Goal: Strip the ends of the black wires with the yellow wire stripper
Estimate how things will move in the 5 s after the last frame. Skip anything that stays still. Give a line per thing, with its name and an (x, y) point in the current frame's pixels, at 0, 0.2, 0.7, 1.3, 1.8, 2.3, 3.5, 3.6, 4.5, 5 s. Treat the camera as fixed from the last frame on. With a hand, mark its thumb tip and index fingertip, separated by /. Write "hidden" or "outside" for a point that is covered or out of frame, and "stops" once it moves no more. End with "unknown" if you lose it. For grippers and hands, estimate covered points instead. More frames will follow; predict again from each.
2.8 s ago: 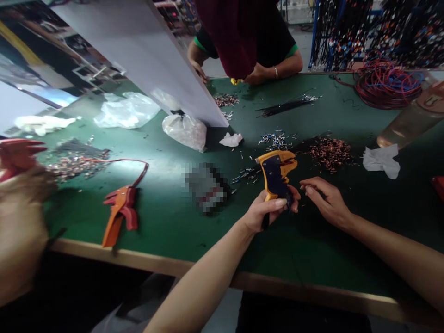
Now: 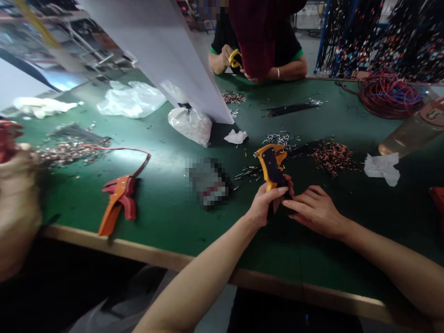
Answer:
yellow and navy wire stripper: (272, 169) (279, 170) (275, 169) (290, 179) (289, 181) (290, 184) (294, 189) (294, 189) (292, 188) (276, 175)
black wire with blue tip: (298, 250) (307, 248) (360, 222) (355, 234) (354, 236) (353, 237) (386, 207) (386, 208) (386, 206) (377, 209)
left hand: (287, 190)/(288, 180) (292, 195)/(294, 185) (288, 192)/(292, 180) (299, 207)/(302, 196) (300, 208)/(300, 199) (303, 205)/(293, 209) (299, 219)/(306, 208) (301, 219)/(305, 209) (300, 212)/(298, 212) (288, 201)/(296, 188)
right hand: (290, 214)/(279, 208) (301, 200)/(291, 198) (321, 176)/(317, 177) (314, 191)/(312, 195) (312, 194)/(310, 198) (311, 195)/(309, 199) (324, 173)/(319, 179) (324, 174)/(318, 179) (321, 174)/(319, 181) (314, 178)/(314, 185)

